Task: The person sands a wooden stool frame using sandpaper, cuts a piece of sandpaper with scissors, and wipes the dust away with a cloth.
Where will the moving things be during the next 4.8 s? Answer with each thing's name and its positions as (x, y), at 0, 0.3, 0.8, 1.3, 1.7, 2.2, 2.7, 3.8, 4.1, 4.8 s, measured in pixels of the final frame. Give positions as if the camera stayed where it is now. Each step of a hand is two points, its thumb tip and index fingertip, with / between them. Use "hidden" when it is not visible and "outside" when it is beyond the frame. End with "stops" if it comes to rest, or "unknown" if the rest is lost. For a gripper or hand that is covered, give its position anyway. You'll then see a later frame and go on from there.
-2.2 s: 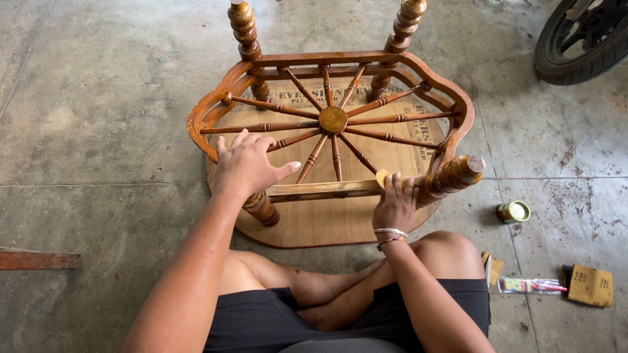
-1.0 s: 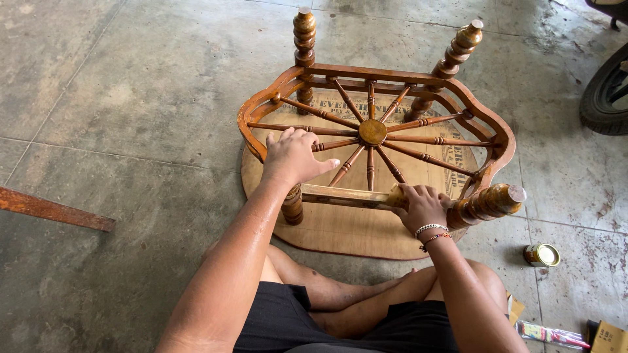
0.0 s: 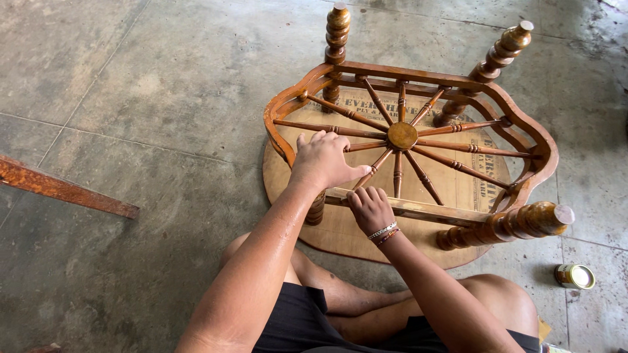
small folded piece of tan sandpaper: (351, 198) (353, 196) (347, 197) (342, 198) (338, 199) (387, 207) (354, 200) (370, 216) (363, 203) (342, 196)
left hand: (368, 173)/(345, 148) (368, 172)/(346, 149) (368, 177)/(343, 152) (369, 177)/(343, 152) (370, 174)/(346, 149) (370, 176)/(346, 150) (369, 176)/(343, 150) (359, 222)/(358, 219) (353, 214)/(349, 217) (352, 208)/(347, 202)
right hand: (352, 200)/(352, 195) (354, 199)/(354, 195) (335, 197)/(331, 188) (334, 196)/(337, 196) (340, 200)/(339, 196) (387, 204)/(389, 204) (354, 203)/(354, 199) (373, 217)/(383, 210) (369, 223)/(378, 204) (348, 200)/(342, 185)

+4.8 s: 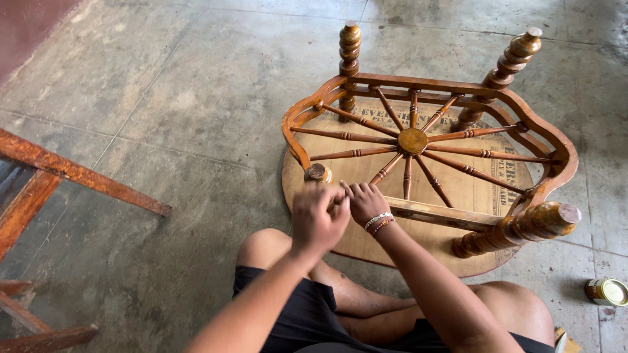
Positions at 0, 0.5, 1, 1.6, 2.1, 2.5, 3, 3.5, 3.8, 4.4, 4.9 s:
small folded piece of tan sandpaper: (345, 196) (348, 192) (342, 195) (344, 195) (345, 194) (346, 194) (351, 195) (350, 194) (348, 199) (342, 206) (343, 209)
left hand: (345, 202)/(341, 196) (366, 177)/(338, 163) (364, 174)/(335, 163) (364, 175)/(335, 166) (362, 175)/(335, 165) (359, 175)/(335, 162) (360, 178)/(334, 166) stops
right hand: (351, 201)/(346, 186) (343, 204)/(350, 187) (342, 199)/(342, 193) (336, 197)/(335, 189) (339, 197)/(342, 184) (355, 197)/(349, 183) (348, 202)/(364, 184) (347, 197)/(355, 186) (348, 203)/(355, 197) (347, 200)/(349, 200) (345, 202)/(346, 197)

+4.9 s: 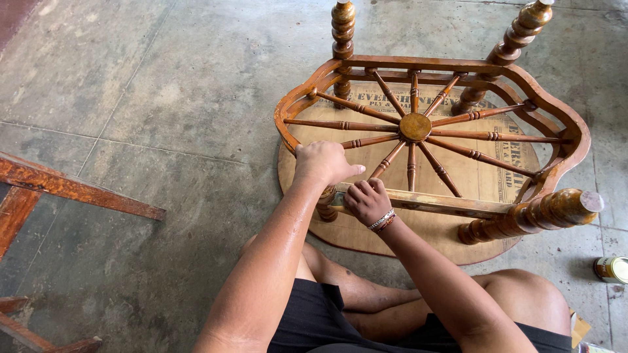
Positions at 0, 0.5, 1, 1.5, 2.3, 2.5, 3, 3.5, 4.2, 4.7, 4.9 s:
small folded piece of tan sandpaper: (345, 207) (347, 203) (356, 200) (355, 203) (340, 204) (344, 203) (407, 212) (358, 208) (407, 221) (381, 231) (377, 225)
left hand: (363, 172)/(336, 165) (364, 175)/(339, 164) (367, 178)/(340, 162) (368, 178)/(340, 160) (366, 181)/(339, 164) (366, 181)/(338, 164) (365, 183)/(341, 157) (365, 185)/(336, 163) (401, 241)/(376, 218) (371, 229)/(367, 225) (363, 220)/(356, 213)
right hand: (347, 199)/(348, 194) (353, 201)/(356, 197) (363, 199)/(368, 197) (364, 198)/(366, 196) (351, 196)/(348, 191) (354, 198)/(351, 191) (419, 209)/(421, 209) (371, 200)/(370, 198) (410, 223)/(412, 220) (381, 239)/(392, 237) (382, 231)/(389, 227)

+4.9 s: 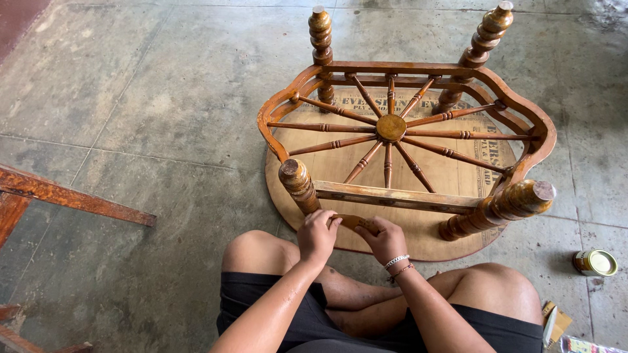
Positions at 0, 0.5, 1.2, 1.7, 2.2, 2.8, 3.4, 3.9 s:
small folded piece of tan sandpaper: (353, 223) (341, 196) (316, 192) hidden hidden hidden (403, 204) (388, 204)
left hand: (339, 218)/(333, 211) (336, 136)/(310, 117) (343, 159)/(312, 138) (341, 161)/(312, 141) (344, 164)/(315, 141) (343, 163)/(314, 141) (340, 165)/(314, 138) (339, 167)/(312, 140)
right hand: (358, 228)/(366, 225) (337, 194)/(345, 190) (321, 193)/(317, 184) (334, 190)/(335, 190) (378, 200)/(381, 200) (337, 193)/(338, 191) (406, 200)/(408, 203) (395, 199)/(395, 201)

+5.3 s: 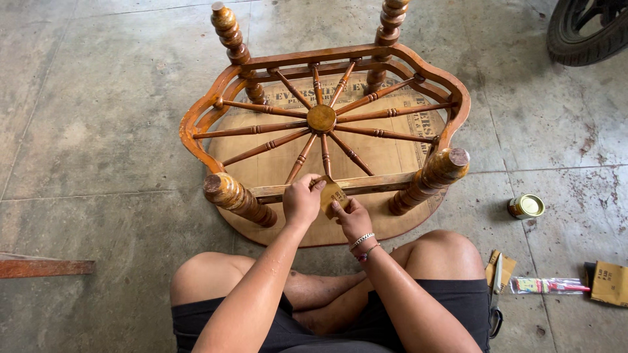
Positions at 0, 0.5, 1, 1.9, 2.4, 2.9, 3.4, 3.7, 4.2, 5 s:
small folded piece of tan sandpaper: (333, 196) (357, 186) (357, 179) (360, 187) (349, 187) (371, 178) (345, 184) (382, 179) (361, 180) (368, 179)
left hand: (324, 181)/(321, 180) (348, 171)/(350, 169) (352, 163)/(354, 162) (356, 182)/(360, 178) (355, 186)/(350, 174) (379, 186)/(374, 159) (354, 194)/(343, 171) (394, 188)/(377, 166) (373, 189)/(353, 163) (366, 191)/(362, 161)
right hand: (334, 202)/(335, 203) (360, 189)/(357, 196) (360, 189)/(360, 187) (346, 193)/(343, 192) (349, 190)/(340, 193) (368, 186)/(356, 188) (474, 181)/(476, 177) (465, 171)/(441, 157) (463, 173)/(437, 160) (459, 175)/(437, 166)

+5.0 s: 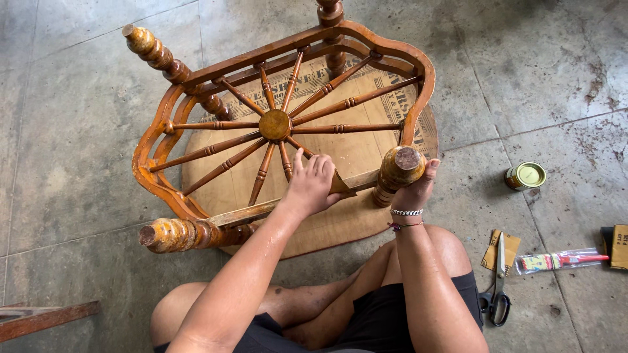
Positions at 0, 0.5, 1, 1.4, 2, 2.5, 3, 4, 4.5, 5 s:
small folded piece of tan sandpaper: (339, 184) (361, 180) (360, 185) (352, 187) (335, 185) (353, 186) (349, 185) hidden hidden hidden
left hand: (339, 198)/(328, 165) (361, 181)/(356, 158) (362, 187)/(367, 162) (356, 195)/(350, 168) (335, 197)/(331, 170) (358, 194)/(357, 160) (342, 188)/(344, 170) (366, 178)/(366, 168) (322, 183)/(327, 177) (235, 215)/(231, 202)

